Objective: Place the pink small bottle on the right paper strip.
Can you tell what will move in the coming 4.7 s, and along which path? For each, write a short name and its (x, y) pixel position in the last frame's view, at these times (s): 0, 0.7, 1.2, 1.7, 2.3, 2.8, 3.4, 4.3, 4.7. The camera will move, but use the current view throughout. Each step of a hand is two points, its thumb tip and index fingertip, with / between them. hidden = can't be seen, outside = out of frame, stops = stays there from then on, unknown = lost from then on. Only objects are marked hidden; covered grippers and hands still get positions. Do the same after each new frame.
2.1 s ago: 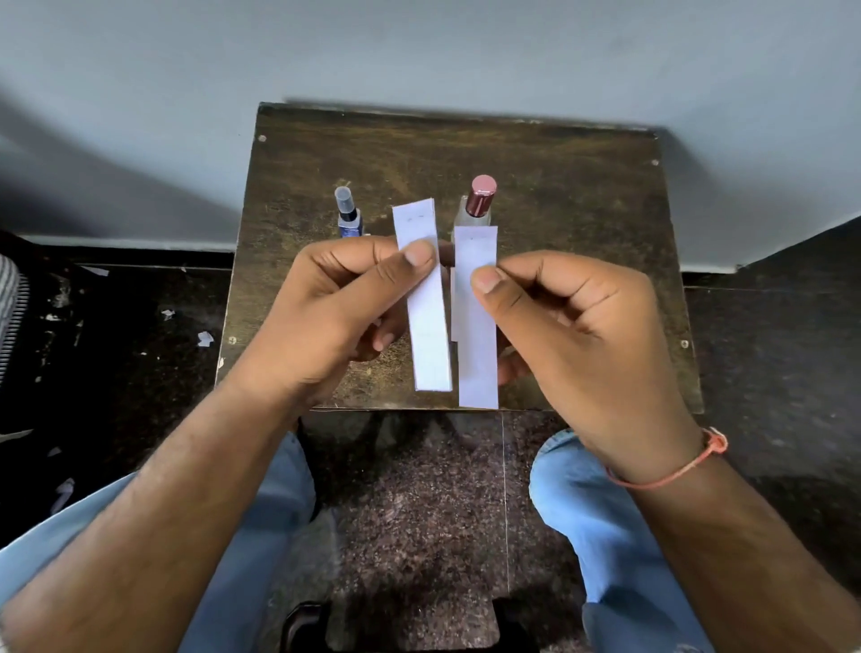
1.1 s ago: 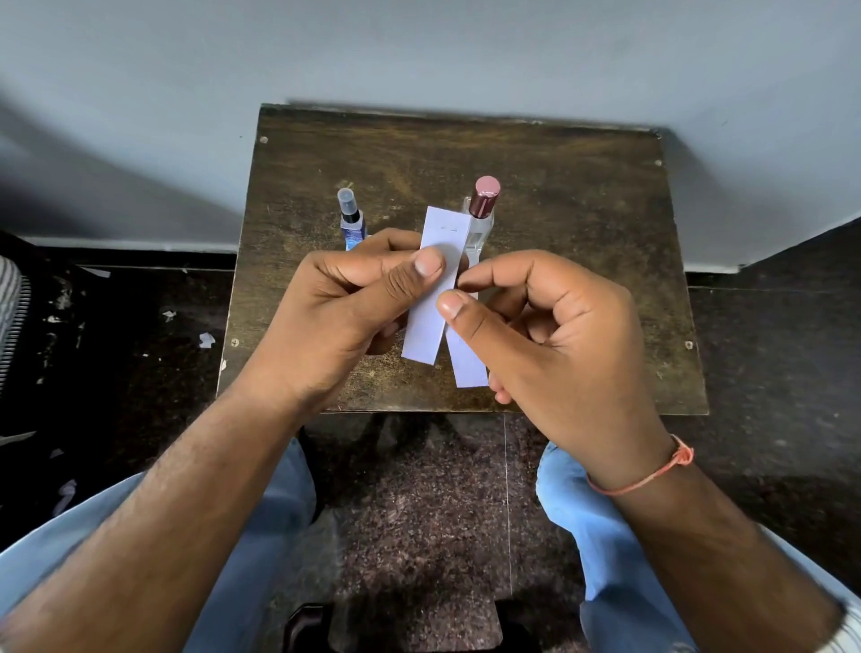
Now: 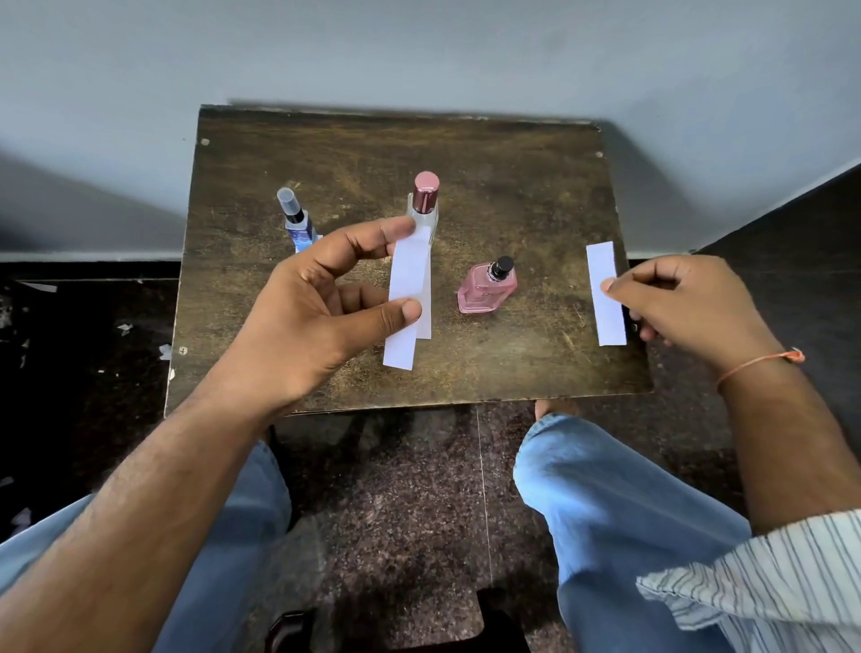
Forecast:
white paper strip: (406, 299) (405, 301) (412, 299) (418, 306) (421, 310) (434, 321) (430, 320) (458, 326) (466, 324)
pink perfume bottle: (484, 288) (484, 288) (511, 280) (498, 289) (481, 302) (496, 281) (504, 276) (548, 270) (577, 269)
left hand: (418, 316)/(412, 235) (421, 319)/(413, 233) (414, 312)/(410, 232) (421, 318)/(413, 235) (423, 324)/(416, 243) (434, 338)/(434, 255) (430, 337)/(430, 253) (457, 340)/(459, 260) (466, 337)/(467, 258)
right hand: (604, 278)/(613, 293) (510, 312)/(509, 252) (515, 258)/(487, 262) (509, 231)/(455, 276) (484, 222)/(450, 301) (465, 251)/(461, 265) (478, 247)/(464, 264) (522, 255)/(527, 249) (577, 280)/(586, 253)

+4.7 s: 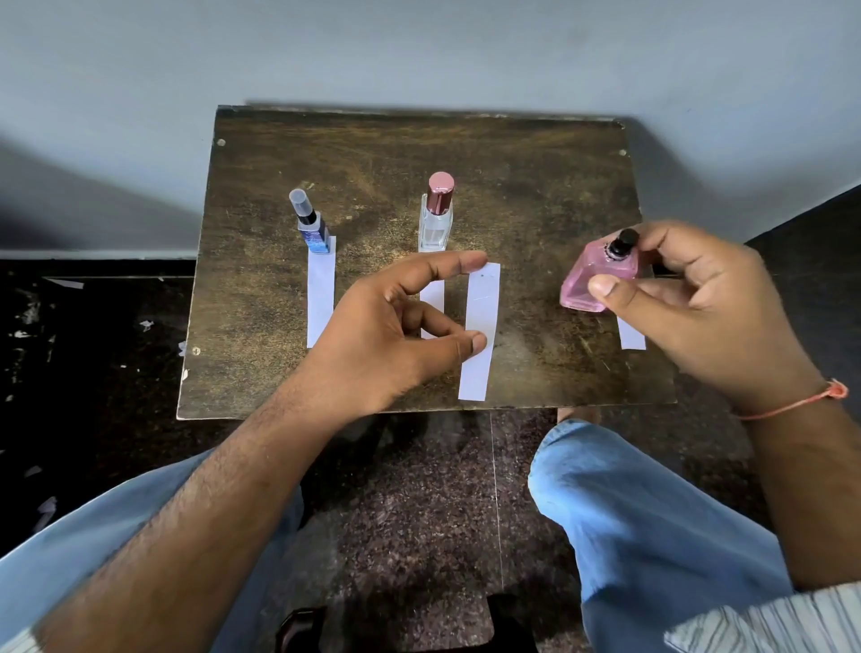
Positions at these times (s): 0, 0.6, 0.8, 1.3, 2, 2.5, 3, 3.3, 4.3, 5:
white paper strip: (479, 330) (474, 329) (471, 327) (454, 303) (484, 298) (511, 279) (514, 281) (512, 286) (515, 271) (532, 278)
pink perfume bottle: (597, 275) (603, 297) (612, 292) stops
metallic pink bottle cap: hidden hidden hidden hidden hidden hidden hidden (389, 326) (389, 322) (485, 296)
left hand: (479, 343)/(481, 262) (474, 342)/(476, 259) (472, 340)/(472, 257) (459, 324)/(449, 239) (415, 297)/(419, 244) (411, 308)/(422, 262) (404, 300)/(413, 257) (385, 284)/(397, 253) (391, 340)/(396, 312) (479, 316)/(479, 300)
right hand: (596, 284)/(607, 257) (610, 317)/(602, 263) (611, 301)/(630, 204) (485, 309)/(484, 267) (498, 309)/(487, 259) (532, 298)/(527, 273) (544, 309)/(534, 280) (553, 313)/(539, 289) (513, 315)/(496, 276) (605, 349)/(657, 330)

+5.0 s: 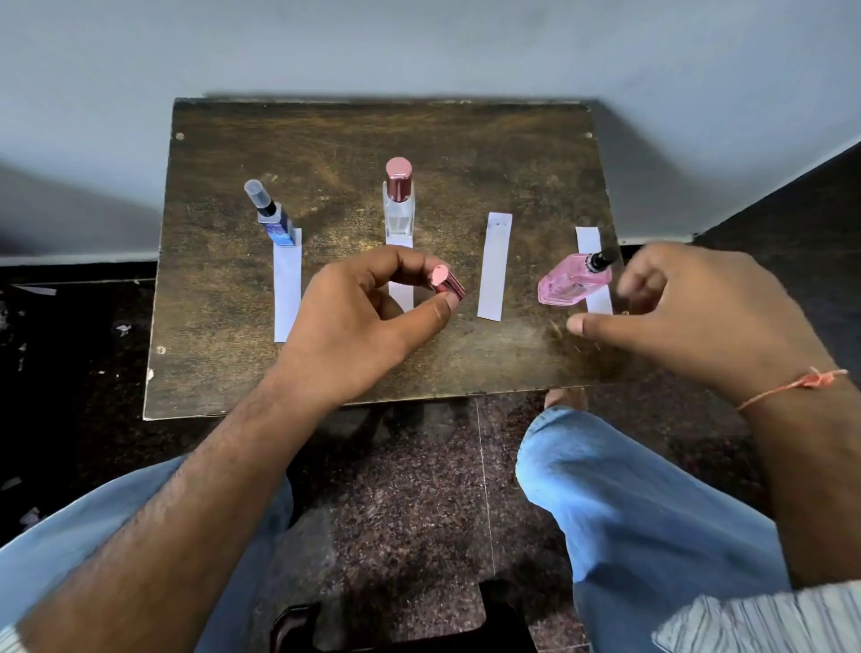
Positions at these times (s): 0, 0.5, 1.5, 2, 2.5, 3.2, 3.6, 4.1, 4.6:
pink perfume bottle: (572, 280) (530, 277) (476, 331) (484, 347) (546, 259) (540, 201) (521, 196) (519, 200) (507, 207)
metallic pink bottle cap: (447, 281) (455, 262) (435, 249) (463, 288) (567, 205) (573, 172) (549, 165) (547, 163) (528, 172)
left hand: (444, 302)/(443, 286) (451, 283)/(453, 258) (429, 267)/(437, 253) (452, 302)/(458, 292) (478, 332)/(470, 280) (526, 367)/(497, 294) stops
right hand: (570, 330)/(622, 309) (522, 289)/(526, 246) (452, 323)/(462, 231) (451, 344)/(506, 255) (522, 254)/(594, 179) (533, 201)/(554, 180) (514, 199)/(520, 162) (517, 200)/(517, 160) (504, 210)/(502, 171)

